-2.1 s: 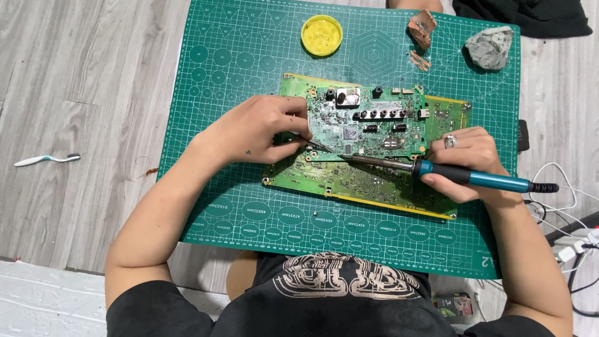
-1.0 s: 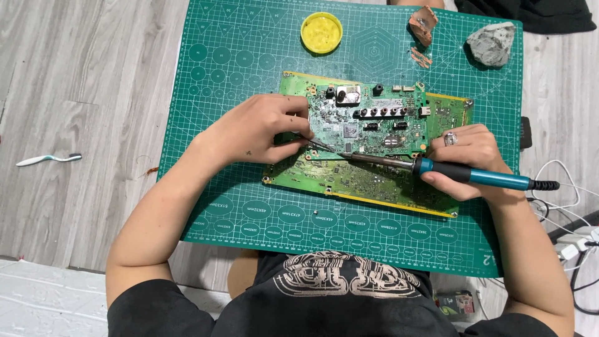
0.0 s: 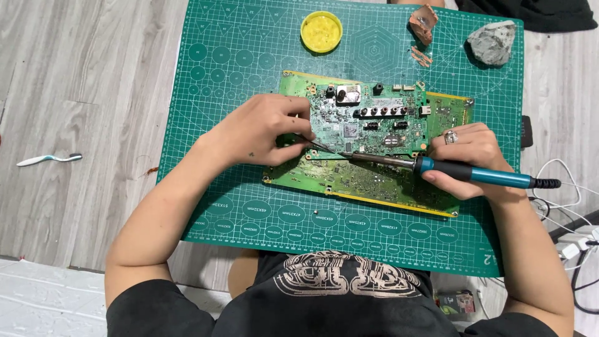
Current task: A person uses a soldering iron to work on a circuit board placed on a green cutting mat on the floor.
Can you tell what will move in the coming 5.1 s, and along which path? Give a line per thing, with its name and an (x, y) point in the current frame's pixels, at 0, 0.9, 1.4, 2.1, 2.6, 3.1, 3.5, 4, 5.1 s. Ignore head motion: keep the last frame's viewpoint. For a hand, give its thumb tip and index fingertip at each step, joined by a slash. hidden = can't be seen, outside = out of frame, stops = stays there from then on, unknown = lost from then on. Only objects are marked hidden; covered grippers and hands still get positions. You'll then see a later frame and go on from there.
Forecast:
teal and black soldering iron: (444, 168) (445, 167) (447, 168) (447, 165) (452, 160) (453, 160) (450, 162) (451, 161) (458, 160)
metal tweezers: (313, 141) (314, 141) (315, 142) (316, 138) (317, 133) (322, 127) stops
left hand: (301, 142)/(305, 138) (301, 142)/(305, 137) (304, 142)/(305, 136) (302, 137)/(304, 129) (304, 132)/(305, 125) (310, 128)/(312, 121) stops
right hand: (425, 173)/(440, 170) (427, 173)/(445, 172) (428, 172)/(445, 173) (429, 171)/(445, 170) (435, 166)/(448, 166) (436, 165)/(451, 166) (432, 164)/(450, 169) (433, 163)/(452, 168) (439, 164)/(455, 166)

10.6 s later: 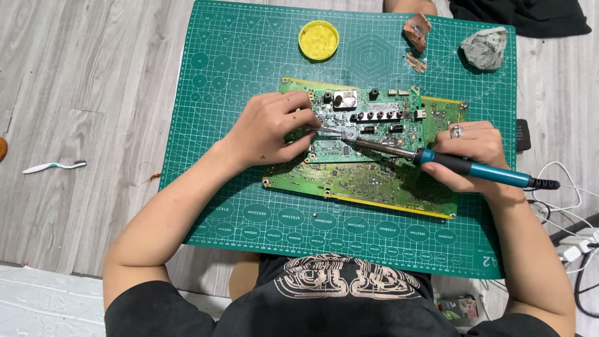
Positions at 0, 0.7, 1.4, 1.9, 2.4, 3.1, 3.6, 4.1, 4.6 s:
teal and black soldering iron: (442, 161) (446, 159) (449, 157) (445, 160) (449, 159) (453, 157) (449, 157) (451, 157) (454, 158)
right hand: (422, 164)/(439, 166) (428, 162)/(443, 164) (430, 161)/(446, 165) (428, 162)/(446, 166) (431, 161)/(446, 165) (436, 159)/(451, 163) (433, 159)/(449, 163) (434, 159)/(453, 165) (437, 163)/(454, 166)

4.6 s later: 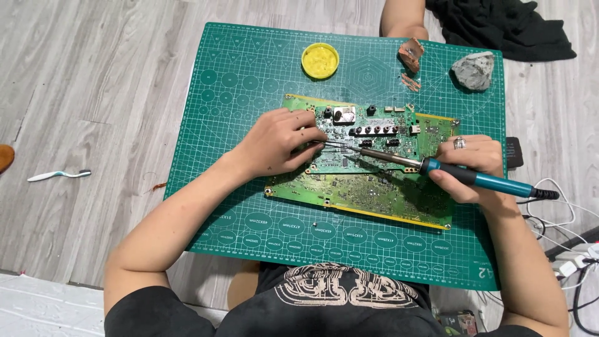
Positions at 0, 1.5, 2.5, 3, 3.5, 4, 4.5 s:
teal and black soldering iron: (446, 170) (440, 172) (496, 128) (537, 85) (475, 108) (478, 114) (477, 117)
left hand: (320, 142)/(319, 138) (319, 144)/(319, 140) (322, 139)/(320, 136) (322, 134)/(325, 125) (317, 136)/(322, 130) (317, 139)/(320, 134) (317, 140)/(320, 136)
right hand: (430, 175)/(446, 178) (424, 176)/(440, 178) (503, 116)/(501, 118) (564, 61)/(542, 75) (464, 95)/(473, 102) (465, 100)/(474, 108) (462, 103)/(473, 113)

